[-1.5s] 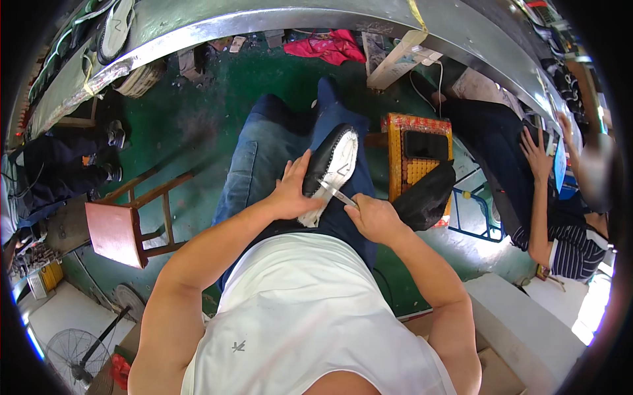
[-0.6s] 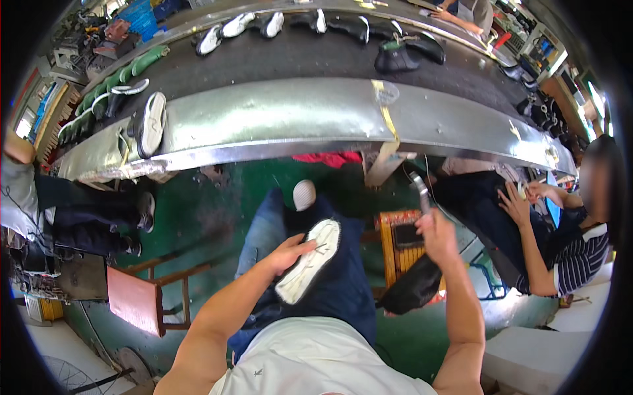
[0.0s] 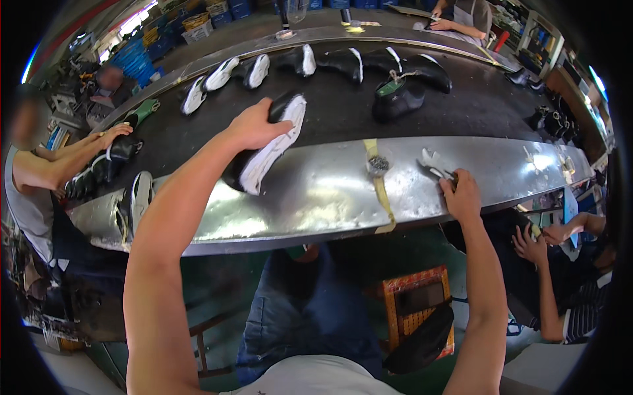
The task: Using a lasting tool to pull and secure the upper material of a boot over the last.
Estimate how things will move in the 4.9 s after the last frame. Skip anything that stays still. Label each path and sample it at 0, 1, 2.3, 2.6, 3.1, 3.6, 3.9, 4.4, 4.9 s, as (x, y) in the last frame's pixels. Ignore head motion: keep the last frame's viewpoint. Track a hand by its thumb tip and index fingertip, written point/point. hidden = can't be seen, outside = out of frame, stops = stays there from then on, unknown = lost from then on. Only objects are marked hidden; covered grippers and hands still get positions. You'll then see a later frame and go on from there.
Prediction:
metal lasting pliers: (438, 169) (439, 177) (430, 169) (414, 192) (337, 318) (304, 347) (292, 346) (294, 321) (317, 322)
black boot with white insole: (265, 144) (326, 101) stops
black boot with white insole: (252, 71) (247, 68) (166, 180) stops
black boot with white insole: (299, 61) (299, 61) (197, 178) (198, 199) (188, 209) (264, 342) (267, 343) (273, 334) (276, 347)
left hand: (288, 125)/(273, 111) (253, 72)/(249, 74) (178, 192)/(175, 196) (215, 191)/(193, 163) (197, 176)/(193, 155) (269, 332)/(251, 296) (270, 329)/(264, 303) (271, 313)/(271, 294) (276, 353)/(268, 329)
right hand: (444, 181)/(455, 175) (444, 189)/(453, 178) (437, 178)/(448, 168) (413, 210)/(424, 199) (331, 337)/(334, 334) (303, 366)/(305, 358) (292, 363)/(288, 356) (298, 333)/(300, 327) (306, 329)/(303, 329)

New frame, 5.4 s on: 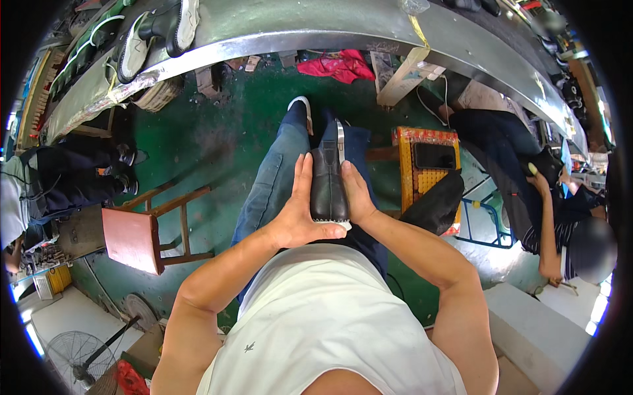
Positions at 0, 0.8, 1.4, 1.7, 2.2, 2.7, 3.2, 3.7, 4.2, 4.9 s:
metal lasting pliers: (341, 148) (351, 148) (359, 148) (374, 162) (359, 212) (365, 209) (316, 227) (340, 185) (405, 185) (369, 173)
black boot with white insole: (328, 186) (336, 167) (299, 162) (310, 161) (313, 165) (313, 168) (322, 166) (323, 174) (347, 168) (343, 183)
left hand: (342, 239)/(301, 157) (343, 246)/(351, 171) (279, 130)/(309, 136) (289, 126)/(317, 133) (299, 133)/(307, 143) (305, 140)/(303, 148) (320, 148)/(310, 155) (322, 147)/(313, 152) (348, 155)/(344, 137) (335, 183)/(330, 160)
right hand: (346, 163)/(327, 173) (350, 152)/(327, 145) (345, 169)/(348, 166) (360, 184)/(362, 180) (369, 238)/(368, 231) (370, 232)/(370, 228) (340, 211)/(338, 205) (353, 211)/(352, 202) (392, 194)/(390, 197) (368, 196)/(368, 187)

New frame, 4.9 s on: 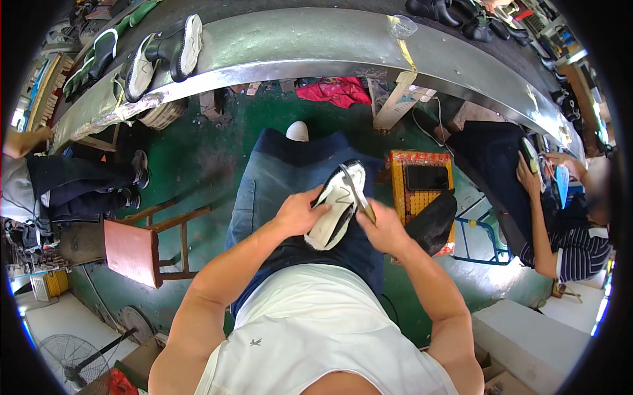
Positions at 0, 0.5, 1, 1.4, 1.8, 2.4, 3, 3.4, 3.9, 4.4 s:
metal lasting pliers: (359, 196) (345, 178) (346, 215) (348, 207) (352, 227) (335, 208) (349, 196) (356, 202) (344, 171) (343, 201)
black boot with white insole: (335, 205) (341, 214) (336, 208) (333, 206) (336, 207) (325, 202) (327, 196) (328, 195) (330, 199) (329, 200)
left hand: (327, 205)/(323, 184) (332, 217)/(325, 192) (324, 219)/(322, 197) (323, 218)/(320, 195) (318, 224)/(321, 216) (307, 197)/(318, 188) (323, 201)/(312, 173) (321, 198)/(325, 174) (324, 203)/(320, 174) (323, 227)/(307, 189)
right hand: (357, 217)/(358, 209) (350, 207)/(349, 200) (346, 238)/(346, 234) (348, 227)/(348, 225) (367, 249)/(363, 223) (346, 226)/(354, 220) (347, 213)/(352, 216) (357, 207)/(354, 219) (347, 181)/(354, 197) (349, 217)/(362, 219)

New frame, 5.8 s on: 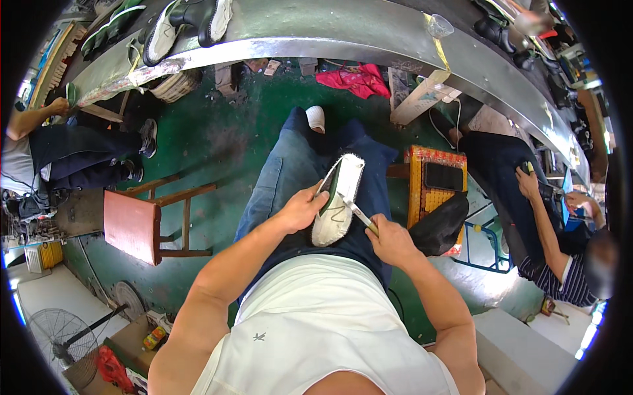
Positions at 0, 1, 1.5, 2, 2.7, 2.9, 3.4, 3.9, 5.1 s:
metal lasting pliers: (359, 214) (346, 210) (354, 186) (381, 189) (362, 193) (361, 192) (379, 198) (382, 179) hidden
black boot with white insole: (336, 199) (335, 183) (336, 184) (339, 180) (341, 184) (341, 183) (330, 98) outside outside
left hand: (328, 197)/(328, 185) (309, 180)/(315, 179) (322, 188)/(315, 171) (337, 199)/(344, 175) (337, 205)/(313, 180) (340, 207)/(316, 178) (321, 110)/(312, 78) outside outside
right hand: (369, 233)/(375, 220) (356, 227)/(359, 218) (370, 201)/(371, 187) (386, 209)/(391, 209) (365, 203)/(369, 204) (364, 211)/(371, 212) (387, 200)/(375, 212) (394, 182)/(380, 198) (384, 144)/(382, 156)

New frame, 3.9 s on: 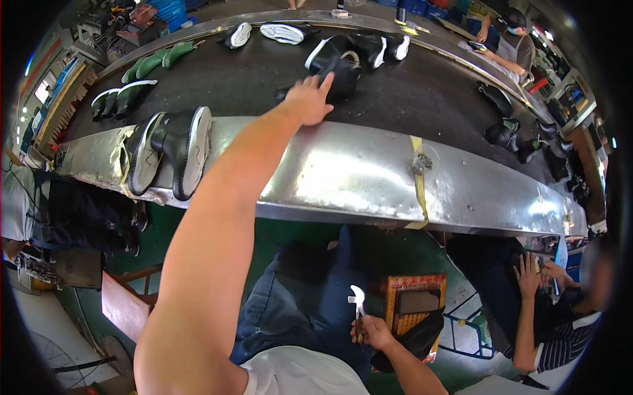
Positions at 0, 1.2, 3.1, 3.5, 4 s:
metal lasting pliers: (358, 311) hidden (348, 316) (326, 339) (302, 344)
black boot with white insole: (235, 36) (245, 36) (286, 329) (281, 341) (260, 356)
left hand: (333, 106)/(328, 76) (235, 44)/(222, 51) (293, 335)/(275, 307) (300, 302)/(308, 284) (274, 317)/(281, 294)
right hand: (368, 316)/(355, 326) (365, 274)/(361, 288) (343, 325)/(336, 328) (320, 356)/(322, 348) (297, 359)/(293, 356)

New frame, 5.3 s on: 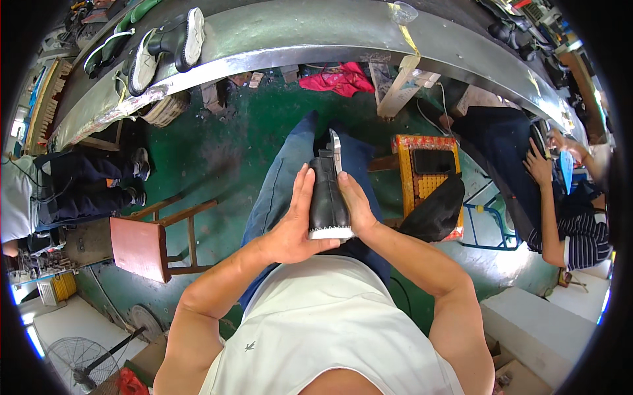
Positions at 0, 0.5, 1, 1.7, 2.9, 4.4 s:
metal lasting pliers: (337, 158) (355, 159) (361, 185) (368, 216) (353, 196) (356, 159)
black boot with white insole: (328, 197) (340, 198) (353, 172) (340, 191) stops
left hand: (332, 242)/(307, 170) (346, 230)/(324, 177) (295, 185)/(301, 160) (327, 196)/(324, 184) (324, 188)/(321, 175) (341, 191)/(316, 166)
right hand: (344, 170)/(325, 184) (347, 182)/(345, 182) (412, 175)/(383, 166) (368, 236)/(366, 232) (368, 215)/(377, 211) (362, 180)/(368, 191)

